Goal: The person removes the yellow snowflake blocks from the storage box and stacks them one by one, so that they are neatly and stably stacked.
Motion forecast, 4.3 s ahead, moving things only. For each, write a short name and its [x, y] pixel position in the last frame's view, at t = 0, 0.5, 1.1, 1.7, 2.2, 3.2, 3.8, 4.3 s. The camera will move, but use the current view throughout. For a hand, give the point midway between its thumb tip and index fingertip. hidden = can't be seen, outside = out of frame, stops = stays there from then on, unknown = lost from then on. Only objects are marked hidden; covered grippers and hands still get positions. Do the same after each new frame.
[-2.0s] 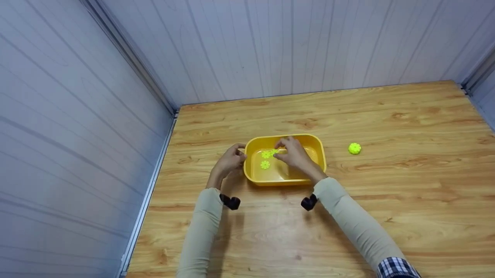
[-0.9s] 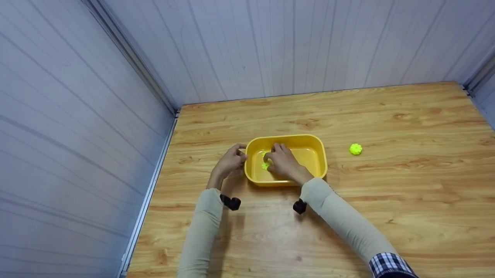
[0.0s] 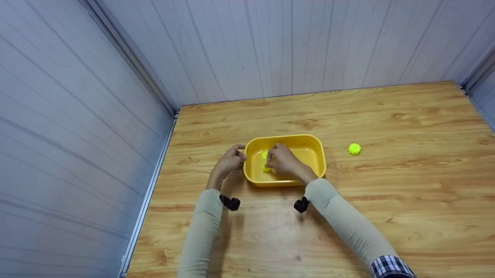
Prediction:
yellow snowflake block: [267, 168] [268, 162] [280, 150] [298, 143] [317, 140] [351, 144] [354, 146] [354, 147]
right hand: [265, 164] [269, 157] [281, 148] [300, 139] [319, 136] [353, 141] [358, 144] [357, 143]

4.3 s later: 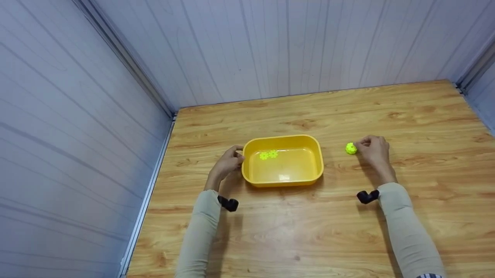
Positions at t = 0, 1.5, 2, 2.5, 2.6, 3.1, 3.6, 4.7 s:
yellow snowflake block: [273, 154] [273, 154] [273, 154] [273, 154] [273, 154] [273, 154] [275, 162] [276, 164]
right hand: [355, 142] [302, 136] [283, 145] [275, 152] [274, 154] [271, 153] [274, 159] [274, 159]

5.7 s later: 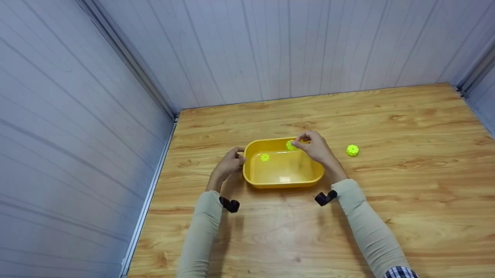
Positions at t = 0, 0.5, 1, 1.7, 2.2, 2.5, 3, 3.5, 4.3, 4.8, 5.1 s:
yellow snowflake block: [292, 145] [311, 138] [334, 136] [352, 145] stops
right hand: [292, 141] [312, 133] [335, 133] [354, 142] [355, 145] [354, 145] [358, 140] [348, 134] [308, 135] [283, 142] [275, 147]

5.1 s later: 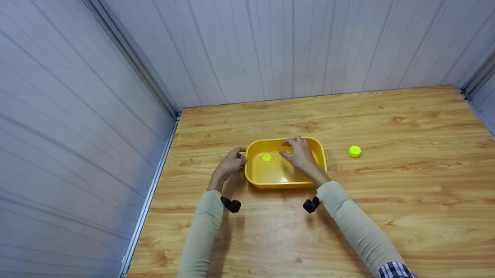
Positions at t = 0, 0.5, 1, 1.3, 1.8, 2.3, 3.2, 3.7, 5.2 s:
yellow snowflake block: [267, 158] [267, 158] [267, 158] [267, 158] [274, 165] [275, 168] [283, 156] [296, 148] [353, 145]
right hand: [278, 148] [271, 153] [266, 157] [267, 159] [273, 164] [274, 163] [284, 152] [297, 145] [355, 142]

